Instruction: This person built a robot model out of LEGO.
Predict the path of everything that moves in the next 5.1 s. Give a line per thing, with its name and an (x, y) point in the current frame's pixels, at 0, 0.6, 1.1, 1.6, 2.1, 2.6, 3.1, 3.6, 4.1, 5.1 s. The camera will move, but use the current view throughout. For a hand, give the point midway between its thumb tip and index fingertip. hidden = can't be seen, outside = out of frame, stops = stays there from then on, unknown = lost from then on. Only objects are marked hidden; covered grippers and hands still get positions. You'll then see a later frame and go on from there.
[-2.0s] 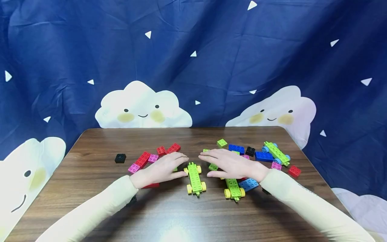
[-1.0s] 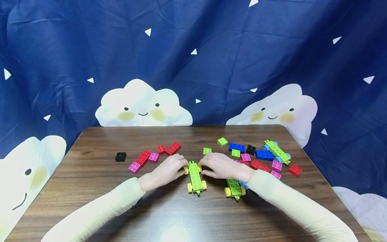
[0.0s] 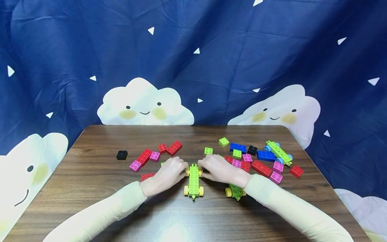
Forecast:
small pink square brick: (155, 155) (155, 155) (155, 155) (155, 155) (155, 157) (156, 156) (156, 156) (162, 155) (170, 160) (189, 173)
left hand: (191, 171) (190, 171) (178, 159) (166, 155) (160, 157) (159, 156) (162, 156) (169, 155) (178, 161) (197, 173)

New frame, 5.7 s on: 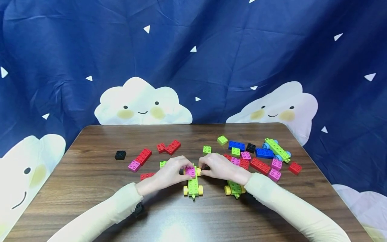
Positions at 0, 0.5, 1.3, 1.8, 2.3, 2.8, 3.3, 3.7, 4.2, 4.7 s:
left hand: (198, 172) (199, 172) (199, 171) (200, 172) (199, 172) (197, 172) (197, 172) (197, 171) (184, 162) (177, 163)

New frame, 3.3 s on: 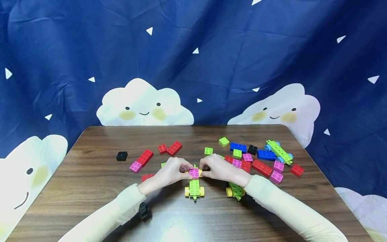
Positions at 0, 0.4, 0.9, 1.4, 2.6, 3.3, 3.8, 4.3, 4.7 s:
long lime green brick: (164, 165) (164, 165) (164, 165) (172, 165) (182, 166) (191, 174) (192, 173) (193, 174) (193, 176)
left hand: (198, 173) (199, 173) (186, 163) (178, 165) (188, 166) (196, 175) (200, 172) stops

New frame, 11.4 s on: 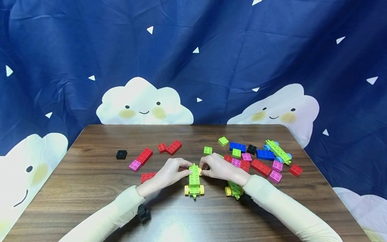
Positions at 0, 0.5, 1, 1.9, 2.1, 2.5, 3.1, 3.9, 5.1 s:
small red square brick: (162, 147) (162, 147) (162, 147) (162, 147) (162, 147) (162, 147) (162, 147) (166, 144) (193, 168)
left hand: (198, 168) (197, 168) (198, 169) (196, 167) (188, 157) (170, 146) (167, 147) (171, 144) (197, 168)

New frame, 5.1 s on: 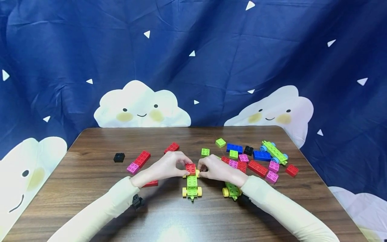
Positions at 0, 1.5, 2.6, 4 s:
right hand: (203, 172) (203, 173) (204, 172) (231, 172)

